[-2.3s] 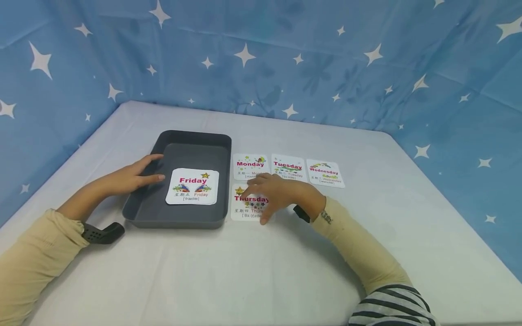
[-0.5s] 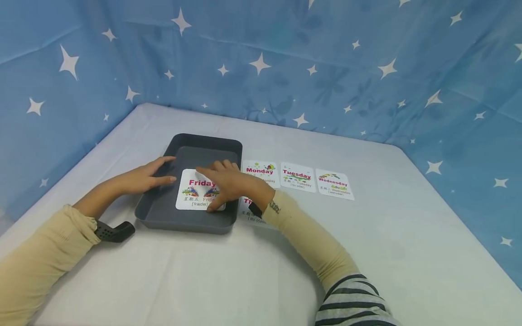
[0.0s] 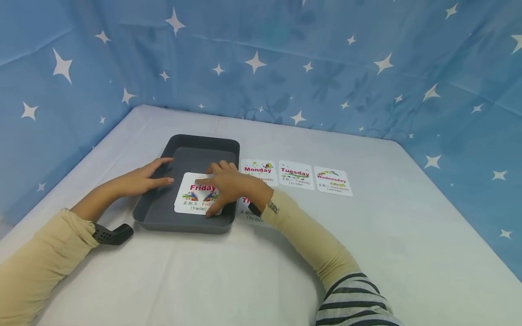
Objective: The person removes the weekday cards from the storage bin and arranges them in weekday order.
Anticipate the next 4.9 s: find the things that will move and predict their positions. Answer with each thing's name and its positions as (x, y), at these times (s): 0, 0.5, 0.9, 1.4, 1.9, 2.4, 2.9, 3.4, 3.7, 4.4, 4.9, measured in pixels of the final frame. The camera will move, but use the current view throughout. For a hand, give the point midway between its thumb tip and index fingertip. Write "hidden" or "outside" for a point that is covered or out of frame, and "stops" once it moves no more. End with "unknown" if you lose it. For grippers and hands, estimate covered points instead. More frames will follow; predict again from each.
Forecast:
Friday flashcard: (200, 193) (198, 187) (214, 172) (241, 176) (268, 194) (290, 199) (307, 206) (305, 206) (303, 203) (308, 208) (309, 209)
right hand: (203, 199) (203, 192) (222, 181) (251, 185) (276, 196) (298, 206) (313, 214) (311, 214) (309, 211) (315, 215) (314, 214)

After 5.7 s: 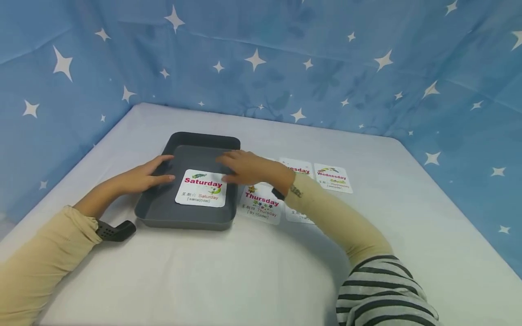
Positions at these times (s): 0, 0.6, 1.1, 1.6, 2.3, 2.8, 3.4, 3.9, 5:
Saturday flashcard: (202, 188) (201, 185) (202, 183) (200, 183) (199, 181) (213, 162) (275, 170) (340, 184) (354, 208)
right hand: (224, 170) (205, 185) (205, 181) (204, 187) (202, 187) (226, 171) (286, 179) (349, 196) (358, 220)

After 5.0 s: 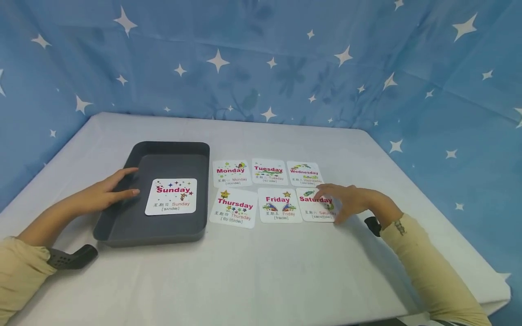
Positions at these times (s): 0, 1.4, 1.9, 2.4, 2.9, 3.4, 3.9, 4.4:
Saturday flashcard: (318, 205) (290, 202) stops
Sunday flashcard: (171, 197) (171, 197) (168, 195) (167, 196) (166, 195) (165, 197) (190, 166) hidden
right hand: (329, 213) (201, 169) (173, 195) (169, 196) (167, 199) (165, 201) (192, 176) unknown

